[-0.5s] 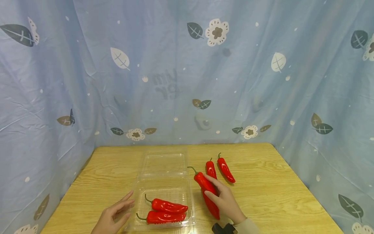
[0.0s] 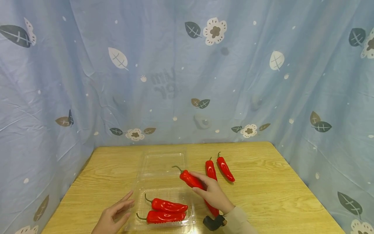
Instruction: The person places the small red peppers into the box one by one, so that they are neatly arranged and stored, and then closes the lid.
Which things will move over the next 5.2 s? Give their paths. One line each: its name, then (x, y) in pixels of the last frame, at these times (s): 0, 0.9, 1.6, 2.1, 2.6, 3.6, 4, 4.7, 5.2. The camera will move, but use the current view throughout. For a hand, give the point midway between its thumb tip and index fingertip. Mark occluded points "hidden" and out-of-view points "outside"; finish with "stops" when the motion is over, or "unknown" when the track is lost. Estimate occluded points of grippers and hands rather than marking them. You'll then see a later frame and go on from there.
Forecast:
small red pepper: (192, 181) (182, 183) (174, 185) (172, 185) (170, 188) (170, 193) stops
right hand: (191, 181) (180, 185) (172, 187) (169, 187) (167, 189) (166, 195) (167, 194) (173, 185) (198, 168)

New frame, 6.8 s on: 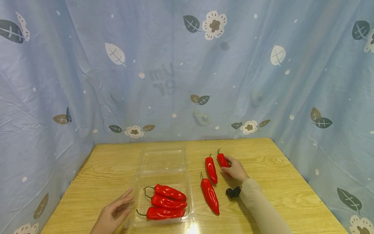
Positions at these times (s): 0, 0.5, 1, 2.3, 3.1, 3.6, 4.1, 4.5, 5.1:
small red pepper: (225, 164) (226, 164) (224, 162) (205, 164) (188, 180) (177, 187) (169, 194) (168, 196) (165, 205)
right hand: (224, 163) (226, 163) (226, 161) (204, 164) (187, 180) (177, 190) (170, 196) (166, 200) (163, 208)

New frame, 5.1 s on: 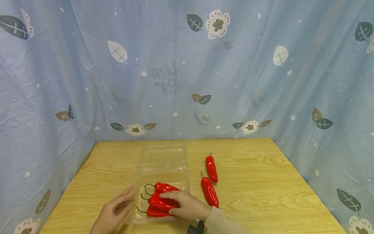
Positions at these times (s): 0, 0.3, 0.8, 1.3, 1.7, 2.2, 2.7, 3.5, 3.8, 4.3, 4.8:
right hand: (164, 206) (163, 209) (162, 208) (170, 199) (187, 183) (208, 166) (212, 165) stops

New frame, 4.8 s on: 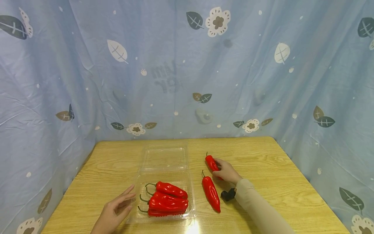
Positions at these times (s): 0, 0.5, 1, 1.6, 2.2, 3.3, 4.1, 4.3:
small red pepper: (213, 166) (214, 165) (211, 161) (197, 165) (182, 175) (169, 188) (166, 192) (166, 192)
right hand: (214, 167) (216, 164) (212, 161) (199, 166) (183, 176) (170, 190) (166, 194) (166, 194)

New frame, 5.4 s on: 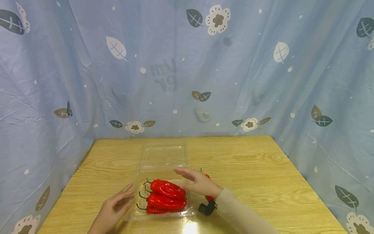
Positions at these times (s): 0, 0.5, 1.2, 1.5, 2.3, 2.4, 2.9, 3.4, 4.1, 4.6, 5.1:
small red pepper: (210, 194) (210, 194) (210, 194) (210, 194) (209, 190) (208, 190) (208, 191) (207, 189) (205, 178) (194, 171) (181, 170)
right hand: (177, 179) (193, 176) (210, 180) (211, 183) (209, 186) (208, 186) (207, 187) (206, 186) (204, 176) (194, 169) (181, 170)

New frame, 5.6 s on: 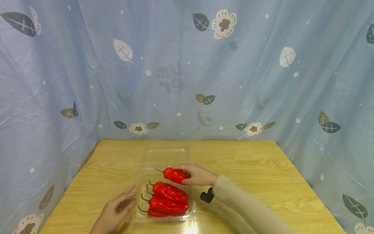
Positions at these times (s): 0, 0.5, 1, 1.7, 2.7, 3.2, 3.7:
small red pepper: (178, 175) (174, 177) (172, 181) stops
right hand: (176, 177) (171, 178) (169, 181) (168, 181) (184, 162) (191, 156) (192, 156)

